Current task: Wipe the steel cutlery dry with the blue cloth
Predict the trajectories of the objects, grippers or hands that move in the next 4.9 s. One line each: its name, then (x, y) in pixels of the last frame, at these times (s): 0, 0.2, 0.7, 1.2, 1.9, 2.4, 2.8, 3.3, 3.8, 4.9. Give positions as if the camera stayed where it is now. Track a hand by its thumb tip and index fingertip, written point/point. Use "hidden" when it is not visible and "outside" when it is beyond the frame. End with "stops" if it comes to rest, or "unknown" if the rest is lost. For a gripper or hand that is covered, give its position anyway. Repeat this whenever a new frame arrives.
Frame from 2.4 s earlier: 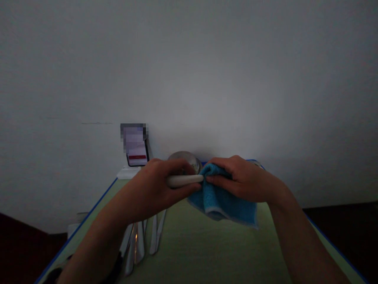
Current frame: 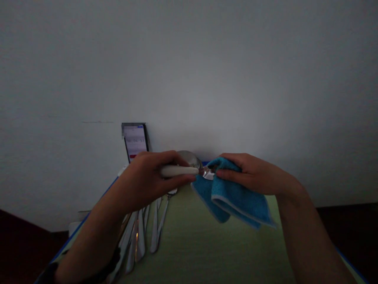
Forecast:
white-handled steel fork: (191, 171) (194, 171) (196, 171) (198, 173) (186, 176) (190, 176) (198, 176) (198, 170) (197, 171) (203, 168)
blue cloth: (232, 196) (230, 194) (228, 191) (229, 192) (227, 175) (219, 197) (224, 198) (226, 186) (227, 189) (228, 186)
left hand: (192, 178)/(187, 171) (197, 180)/(192, 173) (196, 180)/(196, 169) (196, 181)/(196, 176) (183, 183)/(181, 183) (190, 183)/(186, 182) (195, 186)/(192, 184) (195, 180)/(189, 178) (194, 182)/(192, 179) (189, 174)/(193, 165)
right hand: (217, 174)/(213, 174) (214, 174)/(212, 174) (215, 168)/(214, 170) (213, 172)/(213, 171) (225, 153)/(215, 156) (209, 189)/(199, 178) (210, 185)/(209, 183) (216, 167)/(220, 173) (219, 174)/(207, 168) (218, 170)/(214, 168)

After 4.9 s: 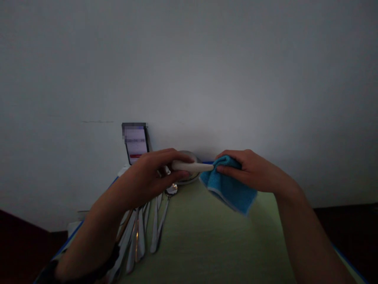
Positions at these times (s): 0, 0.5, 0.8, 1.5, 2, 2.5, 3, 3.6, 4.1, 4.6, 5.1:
white-handled steel fork: (204, 167) (189, 175) (189, 176) (189, 179) (182, 179) (188, 179) (189, 177) (188, 174) (181, 170) (182, 176) (184, 173)
blue cloth: (228, 185) (230, 190) (226, 178) (231, 194) (215, 176) (224, 194) (218, 189) (219, 181) (222, 165) (210, 179) (212, 175)
left hand: (189, 173)/(194, 164) (180, 183)/(181, 182) unknown
right hand: (219, 170)/(214, 167) (220, 171)/(219, 172) (222, 163)/(219, 168) (217, 174)/(216, 177) (216, 162)/(204, 154) (207, 175)/(199, 162) (208, 177)/(206, 166) (208, 173)/(206, 157) (223, 153)/(216, 147) (211, 170)/(198, 158) (209, 164)/(208, 155)

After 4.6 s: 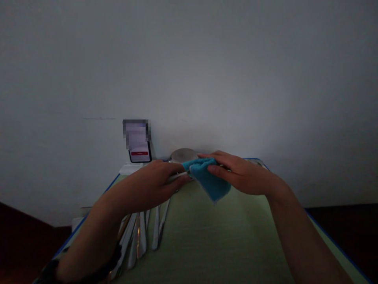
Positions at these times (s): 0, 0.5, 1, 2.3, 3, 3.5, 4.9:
white-handled steel fork: (182, 174) (184, 171) (187, 167) (174, 179) (180, 168) (177, 165) hidden
blue cloth: (209, 177) (211, 173) (205, 166) (219, 187) (199, 196) (185, 189) (204, 167)
left hand: (191, 178)/(188, 183) (192, 174)/(189, 182) (193, 172)/(189, 182) (179, 184)/(176, 189) (189, 181)/(177, 190) (184, 178)/(173, 187) (195, 173)/(193, 185)
right hand: (210, 169)/(198, 157) (208, 163)/(207, 154) (203, 183)/(203, 155) (224, 167)/(218, 166) (221, 169)/(214, 173) (207, 186)/(201, 175) (205, 175)/(201, 177)

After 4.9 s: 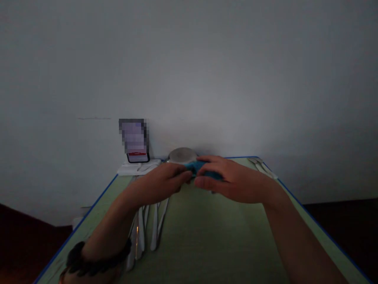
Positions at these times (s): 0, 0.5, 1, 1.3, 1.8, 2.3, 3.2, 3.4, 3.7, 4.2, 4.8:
white-handled steel fork: hidden hidden (210, 195) (212, 195) (214, 194) (215, 197) (197, 189) (195, 189) (196, 191) (196, 191) (215, 201)
blue cloth: (201, 168) (213, 173) (219, 185) (217, 186) (229, 180) (228, 194) (229, 210) (228, 207) (226, 196) (223, 200) (233, 205)
left hand: (193, 174)/(190, 186) (220, 188)/(218, 201) (215, 201)/(216, 198) (219, 202)/(222, 214) (217, 202)/(219, 211) (218, 204)/(221, 216) (214, 202)/(205, 204) (210, 201)/(205, 204) (209, 203)/(207, 197) (210, 204)/(207, 193) (218, 207)/(219, 219)
right hand: (202, 177)/(198, 179) (223, 176)/(221, 174) (234, 177)/(219, 181) (218, 190)/(218, 181) (236, 176)/(228, 180) (238, 177)/(223, 188) (232, 193)/(231, 190) (231, 195)/(233, 189) (219, 224)/(221, 215) (224, 210)/(226, 207) (234, 187)/(232, 187)

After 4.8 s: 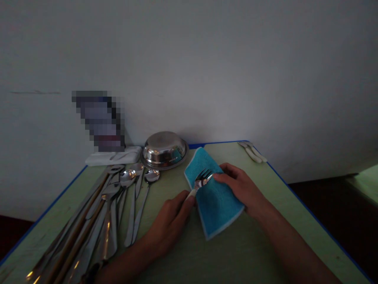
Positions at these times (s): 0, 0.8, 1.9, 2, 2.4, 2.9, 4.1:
blue cloth: (214, 195) (199, 177) (205, 187) stops
right hand: (215, 175)/(214, 174) (203, 184)/(201, 176) (207, 188)/(205, 185) (206, 190)/(204, 184) (200, 193)/(201, 179) (201, 192)/(201, 181) (201, 189)/(200, 184)

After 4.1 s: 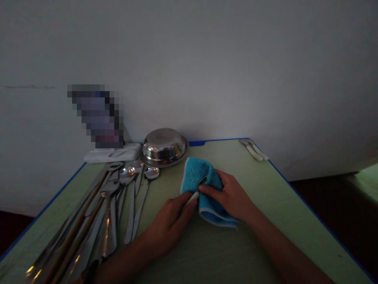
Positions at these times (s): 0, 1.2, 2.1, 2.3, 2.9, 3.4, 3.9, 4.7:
left hand: (198, 203)/(198, 212) (200, 211)/(193, 218) stops
right hand: (201, 187)/(201, 182) (204, 181)/(203, 189) (200, 189)/(200, 185) (200, 188)/(200, 184) (201, 189)/(200, 186) (201, 189)/(200, 185) (201, 189)/(200, 186) (207, 181)/(202, 185)

